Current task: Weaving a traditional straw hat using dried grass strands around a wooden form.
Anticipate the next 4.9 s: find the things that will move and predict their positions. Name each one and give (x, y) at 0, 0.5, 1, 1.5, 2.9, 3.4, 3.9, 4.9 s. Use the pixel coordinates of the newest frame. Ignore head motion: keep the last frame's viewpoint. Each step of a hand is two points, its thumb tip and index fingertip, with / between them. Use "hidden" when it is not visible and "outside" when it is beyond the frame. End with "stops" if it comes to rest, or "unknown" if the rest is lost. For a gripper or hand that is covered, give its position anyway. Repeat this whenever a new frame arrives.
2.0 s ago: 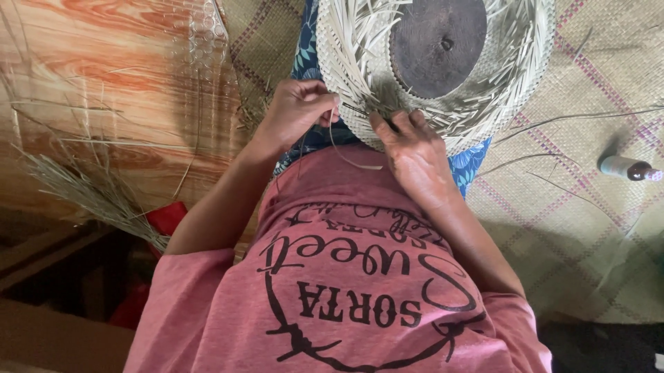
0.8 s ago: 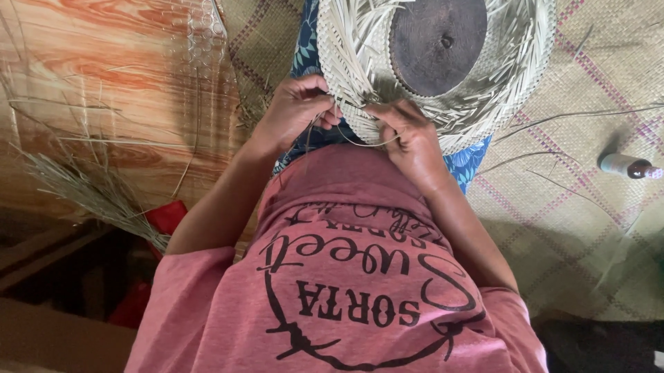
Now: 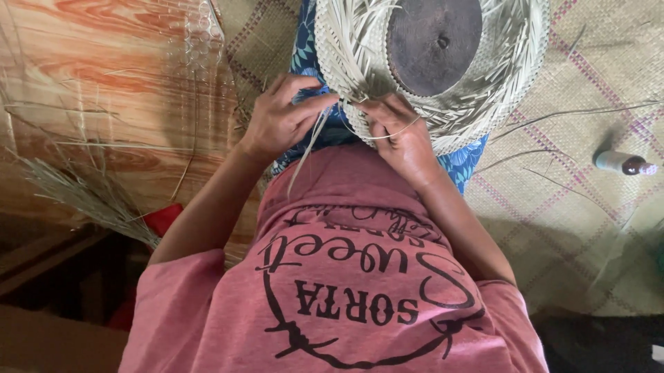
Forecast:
left hand: (316, 99)/(334, 97) (318, 108)/(320, 104) (330, 101)/(326, 90) (334, 91)/(328, 98) (341, 104)/(337, 107) (342, 101)/(340, 108) (334, 100)/(339, 104) (341, 99)/(339, 108)
right hand: (373, 113)/(351, 107) (375, 113)/(356, 108) (377, 113)/(360, 109) (378, 116)/(366, 103) (396, 126)/(380, 120) (390, 124)/(374, 119) (390, 136)/(373, 122) (375, 118)/(361, 113)

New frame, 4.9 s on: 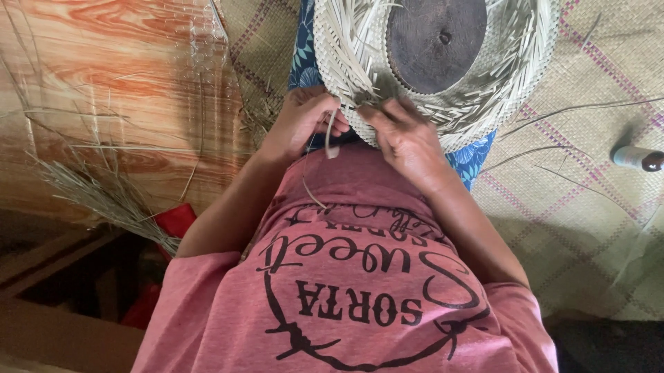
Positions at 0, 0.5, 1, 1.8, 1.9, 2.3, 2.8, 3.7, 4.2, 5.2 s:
small dark-handled weaving awl: hidden hidden hidden hidden hidden hidden hidden hidden (456, 151) (366, 115)
left hand: (341, 99)/(339, 108) (329, 110)/(338, 107) (324, 113)/(325, 113) (322, 112)/(322, 107) (324, 112)/(324, 108) (323, 109)/(321, 105) (340, 99)/(332, 100) (330, 98)/(326, 101) (334, 98)/(332, 103) (342, 102)/(343, 111)
right hand: (376, 117)/(361, 112) (374, 115)/(354, 106) (376, 116)/(358, 111) (379, 115)/(359, 109) (377, 116)/(358, 110) (375, 116)/(358, 110) (374, 113)/(358, 110) (465, 145)/(449, 137) (453, 153)/(453, 144) (392, 130)/(377, 123)

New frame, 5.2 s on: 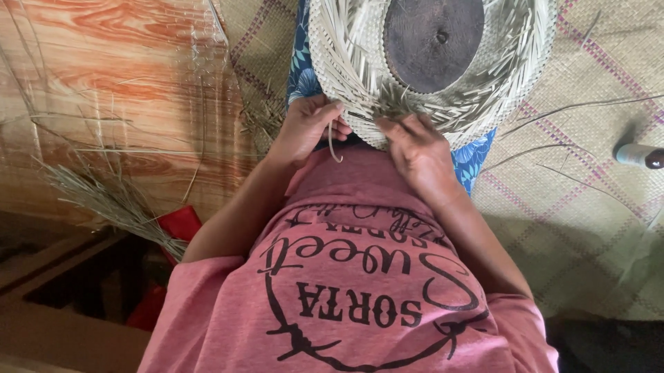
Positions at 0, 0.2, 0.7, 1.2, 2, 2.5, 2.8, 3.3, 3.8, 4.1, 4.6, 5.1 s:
left hand: (341, 104)/(343, 112) (343, 102)/(343, 113) (339, 102)/(343, 112) (338, 104)/(341, 115) (340, 105)/(342, 116) (338, 103)/(340, 114) (330, 102)/(343, 120) (342, 144)/(350, 139) (330, 124)/(331, 115) (332, 117)/(334, 114) (334, 116)/(336, 111) (345, 106)/(336, 105)
right hand: (391, 130)/(377, 124) (392, 127)/(372, 119) (394, 144)/(374, 124) (392, 138)/(377, 128) (388, 136)/(372, 123) (384, 131)/(369, 121) (376, 121)/(361, 113) (375, 120)/(359, 112) (377, 120)/(359, 109) (375, 119)/(359, 111) stops

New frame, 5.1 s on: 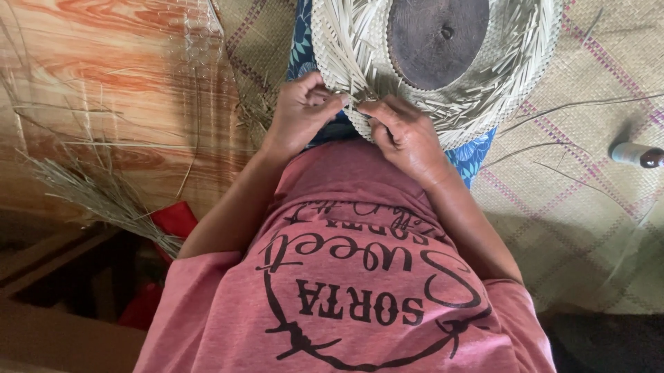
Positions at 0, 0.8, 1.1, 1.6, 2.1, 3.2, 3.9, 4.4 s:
woven straw hat: (436, 54) (434, 54) (430, 56) (431, 47) (437, 18) (200, 17) (137, 60) outside
dark wooden hat form: (438, 36) (434, 37) (429, 36) (445, 26) (464, 17) (661, 107) (559, 62) (473, 49)
small dark-handled weaving awl: (367, 114) (438, 152) (463, 166) (449, 140) (458, 33) outside (594, 88) (477, 50)
left hand: (343, 99)/(333, 98) (338, 97)/(334, 100) (328, 93)/(330, 96) (344, 100)/(343, 115) (359, 105)/(344, 124) (171, 128)/(112, 113) (85, 180)/(38, 177) (100, 131)/(53, 133)
right hand: (376, 115)/(360, 108) (400, 129)/(380, 120) (459, 149)/(442, 137) (443, 135)/(445, 123) (442, 34)/(449, 52) outside (572, 71)/(561, 96) (470, 50)/(467, 62)

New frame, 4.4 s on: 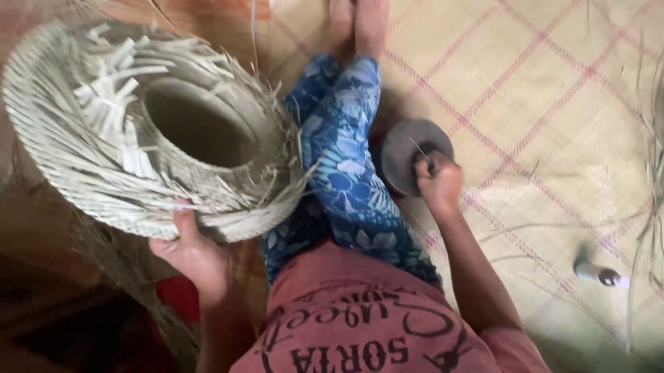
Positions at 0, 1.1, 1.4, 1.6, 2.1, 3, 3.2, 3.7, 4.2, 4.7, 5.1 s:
woven straw hat: (156, 130) (355, 168) (359, 173) (372, 173) (413, 154) (249, 103) (265, 90) (364, 128) (368, 129) (373, 144) (405, 114)
dark wooden hat form: (414, 155) (542, 167) stops
small dark-handled weaving awl: (427, 160) hidden hidden hidden hidden hidden hidden hidden hidden (513, 183) (513, 183)
left hand: (183, 204)/(152, 206) (265, 223)/(269, 209) (268, 219)/(276, 214) (278, 216)/(282, 208) (299, 218)/(298, 206) (241, 230)/(238, 249) (236, 222)/(234, 207) (295, 197)/(292, 174) (292, 181)/(295, 185) (292, 176)/(295, 162) (316, 160)/(315, 136)
right hand: (423, 160)/(423, 168) (524, 177)/(529, 179) (528, 185)/(530, 189) (523, 185)/(530, 185) (520, 184)/(536, 185) (539, 180)/(546, 169) (530, 177)/(538, 158) (521, 166)/(524, 162) (524, 194)/(529, 188) (479, 196)/(468, 181) (477, 169)/(455, 142)

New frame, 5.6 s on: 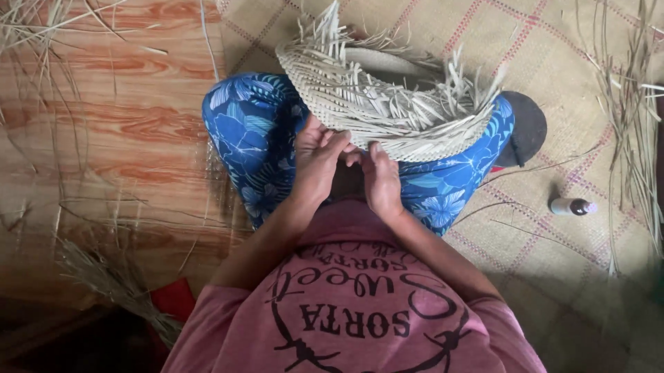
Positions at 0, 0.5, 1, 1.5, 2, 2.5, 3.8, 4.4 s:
woven straw hat: (389, 95) (399, 85) (412, 85) (391, 82) (389, 103) (392, 103) (385, 127) (368, 109)
small bunch of straw offcuts: hidden hidden hidden (276, 107) (260, 82) (268, 126) (245, 110) (237, 155)
left hand: (347, 137)/(337, 106) (371, 135)/(349, 95) (357, 123)/(358, 122) (321, 112)/(319, 102) (313, 82)/(306, 72) (310, 117)/(277, 95) (287, 111)/(282, 107) (277, 129)/(269, 131)
right hand: (379, 144)/(361, 159) (364, 147)/(351, 153) (358, 148)/(347, 153) (352, 158)/(347, 155) (368, 181)/(351, 182) (333, 155)/(329, 162) (357, 199)/(356, 204) (370, 224)/(370, 206)

